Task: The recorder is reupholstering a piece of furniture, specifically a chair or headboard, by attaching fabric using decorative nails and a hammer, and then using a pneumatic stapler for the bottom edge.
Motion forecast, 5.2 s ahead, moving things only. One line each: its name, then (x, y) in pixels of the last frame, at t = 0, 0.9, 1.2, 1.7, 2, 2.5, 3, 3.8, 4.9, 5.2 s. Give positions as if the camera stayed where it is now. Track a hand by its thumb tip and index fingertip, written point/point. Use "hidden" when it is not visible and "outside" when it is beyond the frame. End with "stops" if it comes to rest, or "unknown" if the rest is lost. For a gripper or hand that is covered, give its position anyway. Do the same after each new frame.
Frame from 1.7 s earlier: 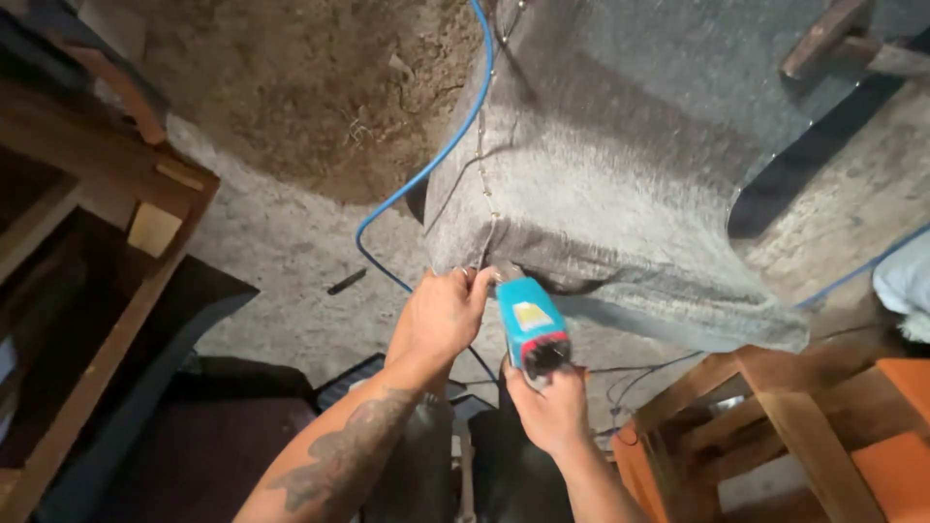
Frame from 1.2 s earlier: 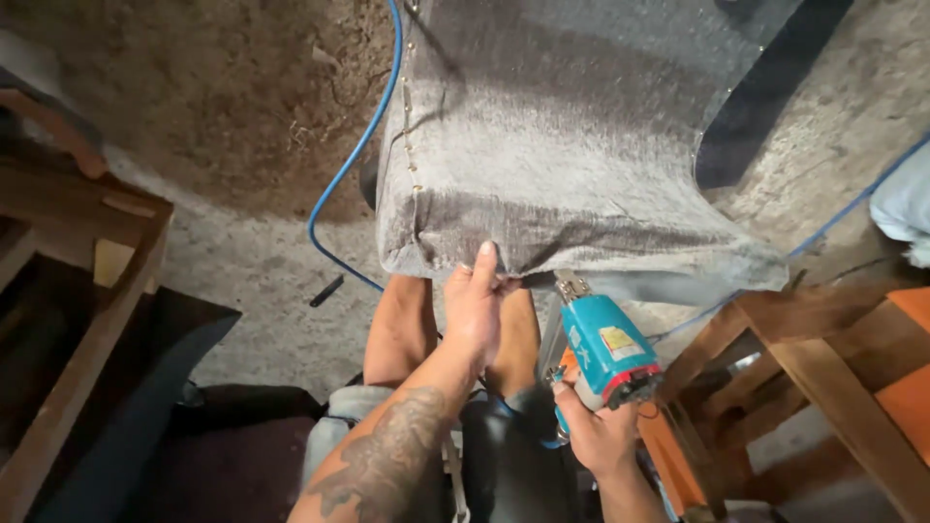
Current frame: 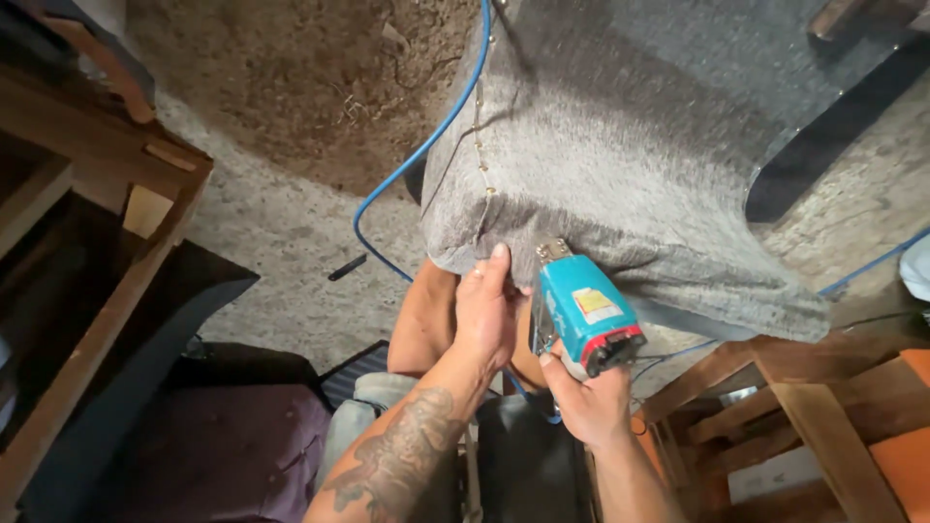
teal pneumatic stapler: (584, 317) (544, 305) (598, 339) (557, 311) (607, 328) (576, 309) (623, 322) (636, 322) (715, 345) (681, 336)
left hand: (498, 252)/(507, 269) (492, 263)/(483, 297) (528, 266)/(532, 260) (537, 270)/(530, 280) (552, 270)/(552, 284) (577, 277)/(568, 268) (584, 283)/(573, 309) (610, 288)/(586, 312) (656, 287)/(641, 319) (658, 300)/(635, 293)
right hand: (548, 356)/(554, 358) (518, 349)/(531, 330) (554, 373)/(561, 370) (544, 351)/(559, 332) (566, 366)/(574, 358) (563, 357)/(593, 322) (602, 363)/(606, 349) (617, 364)/(621, 373) (678, 384)/(678, 378) (653, 373)/(653, 379)

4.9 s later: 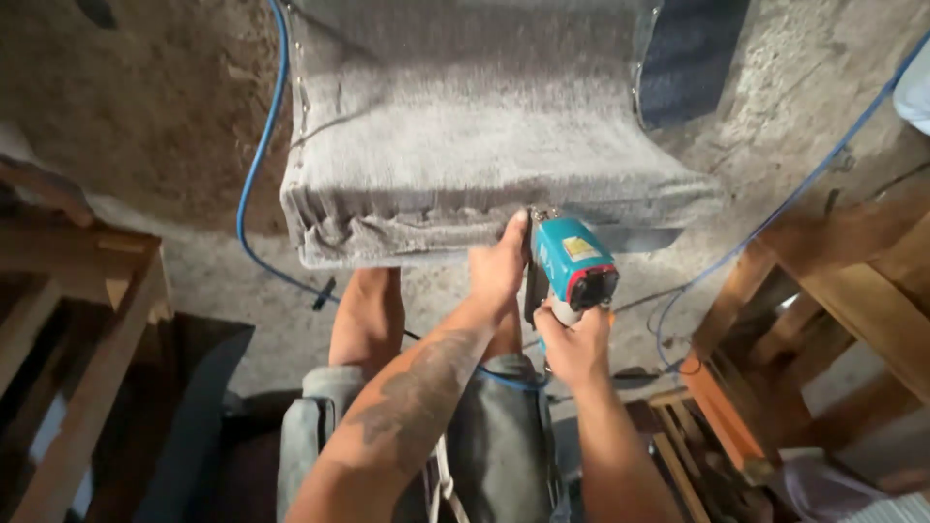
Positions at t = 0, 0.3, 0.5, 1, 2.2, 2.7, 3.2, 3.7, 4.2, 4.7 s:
teal pneumatic stapler: (568, 264) (550, 266) (562, 268) (572, 258) (668, 256) (647, 258) (738, 320) (757, 289) (723, 262) (710, 259)
left hand: (516, 228)/(524, 263) (518, 239)/(506, 240) (522, 236)/(521, 242) (541, 241)/(536, 269) (611, 233)/(604, 278) (604, 265)/(588, 271) (733, 226)/(762, 190) (731, 238)/(749, 223) (678, 261)/(699, 239) (665, 269)/(677, 247)
right hand: (541, 314)/(546, 308) (531, 311)/(537, 316) (545, 312)/(549, 315) (561, 307)/(565, 307) (647, 304)/(646, 305) (649, 301)/(651, 283) (701, 352)/(703, 355) (723, 323)/(725, 323) (708, 297)/(710, 300) (692, 295)/(694, 305)

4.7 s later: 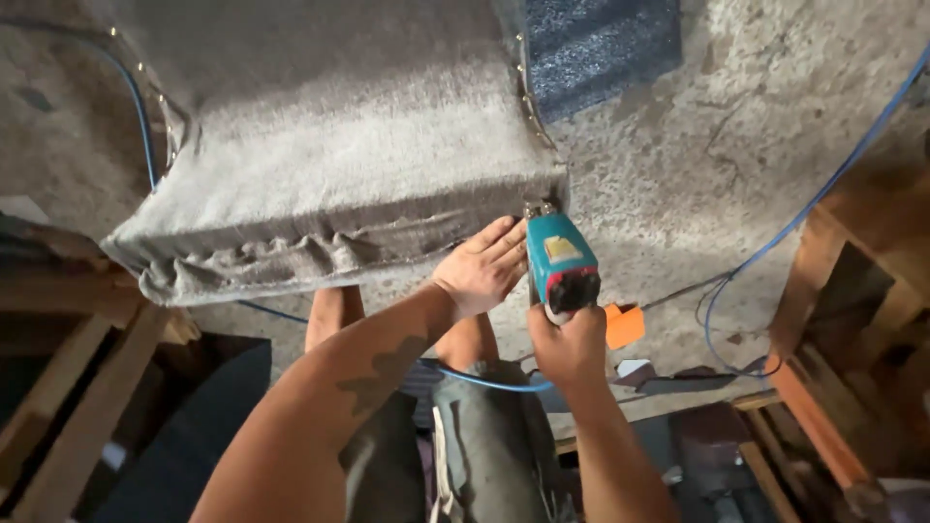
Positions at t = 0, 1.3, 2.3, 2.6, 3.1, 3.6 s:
teal pneumatic stapler: (558, 260) (534, 257) (545, 254) (543, 253) (559, 255) (563, 254)
left hand: (514, 276)/(528, 248) (476, 236)/(488, 262) (511, 233)/(505, 266) (483, 260)/(477, 274) (314, 210)/(281, 193) (325, 230)/(290, 212)
right hand: (536, 306)/(542, 317) (510, 313)/(515, 309) (527, 309)/(536, 309) (525, 304)/(537, 299) (539, 297)/(560, 307) (541, 292)/(559, 305)

